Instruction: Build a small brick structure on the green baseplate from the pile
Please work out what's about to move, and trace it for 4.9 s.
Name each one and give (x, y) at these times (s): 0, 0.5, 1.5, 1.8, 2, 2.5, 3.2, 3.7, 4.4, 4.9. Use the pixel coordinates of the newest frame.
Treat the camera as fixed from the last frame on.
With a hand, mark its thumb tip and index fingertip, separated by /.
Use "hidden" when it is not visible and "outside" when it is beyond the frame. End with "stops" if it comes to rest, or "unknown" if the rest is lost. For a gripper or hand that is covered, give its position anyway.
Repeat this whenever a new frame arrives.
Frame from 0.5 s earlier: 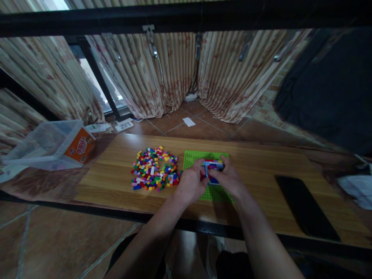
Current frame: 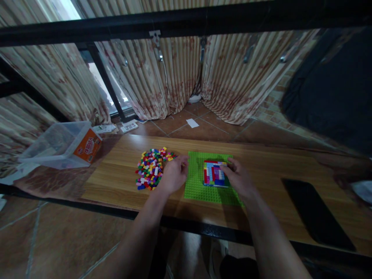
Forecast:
left hand: (185, 168)/(191, 160) (172, 177)/(178, 174) (201, 172)/(206, 170) (204, 169)/(210, 168) (204, 168)/(210, 167) (206, 168)/(209, 168) (205, 168)/(207, 168) (205, 168)/(208, 167) (180, 166)/(187, 166) (167, 174)/(172, 175)
right hand: (220, 165)/(225, 158) (219, 165)/(222, 161) (219, 165)/(221, 161) (219, 165)/(221, 161) (219, 166)/(221, 161) (219, 166)/(221, 161) (211, 165)/(221, 158) stops

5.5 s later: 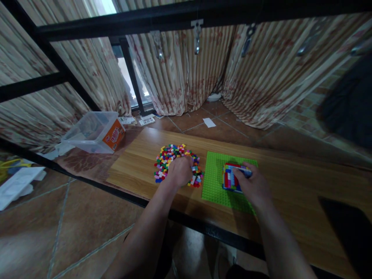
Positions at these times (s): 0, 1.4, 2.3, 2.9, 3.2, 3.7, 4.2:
small blue brick: hidden (189, 165) (190, 163) (194, 162) (221, 171) (226, 170) (227, 171)
left hand: (186, 169)/(192, 169) (190, 167)/(191, 165) (186, 166)/(192, 164) (196, 166)/(198, 164) (219, 173)/(225, 172) (225, 174)/(229, 175) (224, 174)/(229, 174)
right hand: (235, 167)/(241, 164) (195, 165)/(190, 166) (193, 164)/(189, 164) (209, 159)/(203, 157) (258, 158)/(257, 155) (255, 158)/(252, 156) (235, 169)/(238, 161)

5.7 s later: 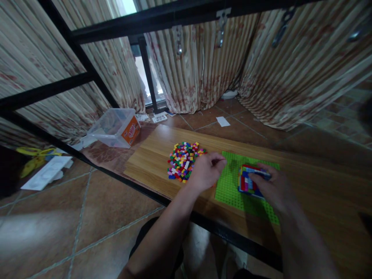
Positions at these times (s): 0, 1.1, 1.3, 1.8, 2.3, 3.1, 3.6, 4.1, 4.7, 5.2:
long blue brick: (171, 177) (172, 177) (174, 176) (174, 174) (232, 178) (247, 179) (259, 175) (280, 178) (270, 183) (271, 183)
left hand: (224, 162)/(227, 165) (170, 180)/(173, 177) (171, 180)/(174, 177) (171, 179)/(174, 176) (228, 180)/(235, 179) (244, 181)/(249, 183) (253, 178)/(259, 177) (250, 173)/(253, 168) (246, 176)/(250, 171) (244, 177)/(248, 171)
right hand: (249, 172)/(254, 165) (249, 170)/(252, 166) (249, 170)/(253, 166) (251, 170)/(252, 165) (261, 171)/(260, 165) (270, 169)/(266, 165) (267, 178)/(259, 173) (283, 181)/(276, 181) (267, 182)/(267, 186) (274, 180)/(271, 188)

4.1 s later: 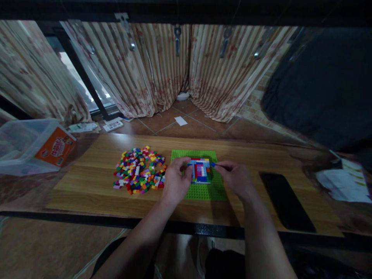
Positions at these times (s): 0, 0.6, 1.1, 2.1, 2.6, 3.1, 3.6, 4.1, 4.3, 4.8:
long blue brick: (213, 164) (207, 170) (208, 170) (207, 170) (208, 172) (208, 172) (208, 172) hidden hidden hidden
left hand: (191, 167)/(192, 162) (189, 170)/(192, 164) (188, 171)/(191, 165) (189, 176)/(190, 165) (189, 177)/(190, 167) (157, 168)/(163, 163) (135, 171)/(139, 166) (135, 171)/(140, 168) (137, 170)/(141, 168) (140, 166)/(141, 166)
right hand: (214, 166)/(212, 167) (205, 170)/(207, 173) (209, 167)/(210, 174) (207, 163)/(210, 173) (207, 162)/(210, 173) (211, 162)/(212, 171) (209, 161)/(210, 169) (209, 160)/(209, 168) stops

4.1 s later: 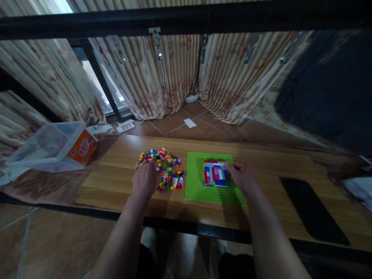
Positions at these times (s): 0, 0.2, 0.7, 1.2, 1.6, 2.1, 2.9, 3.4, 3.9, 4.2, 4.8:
white brick: hidden hidden hidden (197, 171) (215, 171) (229, 174) (227, 173) (227, 174) (227, 173) hidden hidden
left hand: (154, 171)/(157, 168) (155, 170)/(158, 169) (158, 166)/(159, 167) (197, 169)/(197, 165) (209, 171)/(210, 166) (208, 179)/(209, 172) (208, 181)/(210, 173) (207, 182)/(210, 174) (200, 178)/(201, 171) (184, 170)/(188, 167) (160, 170)/(165, 168)
right hand: (226, 163)/(225, 170) (225, 162)/(224, 170) (228, 161)/(226, 168) (210, 166)/(208, 175) (217, 168)/(217, 177) (229, 172)/(229, 180) (226, 168)/(228, 180) stops

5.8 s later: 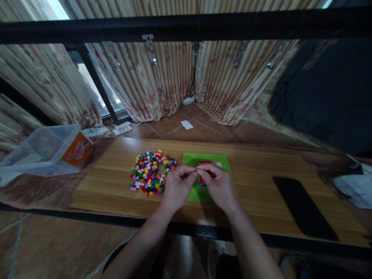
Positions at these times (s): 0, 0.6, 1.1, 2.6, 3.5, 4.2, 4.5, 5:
small orange brick: (196, 169) (224, 164) (212, 173) (211, 175) (202, 174) (213, 175) stops
left hand: (198, 174)/(199, 173) (194, 175)/(197, 173) (196, 177)/(200, 176) (199, 181)/(205, 181) (201, 178)/(202, 171) (201, 179)/(205, 176) stops
right hand: (199, 170)/(195, 171) (226, 164)/(222, 165) (214, 174)/(212, 175) (214, 173)/(212, 177) (205, 174)/(203, 176) (215, 173)/(213, 178) (214, 174)/(212, 180) (214, 174)/(214, 176)

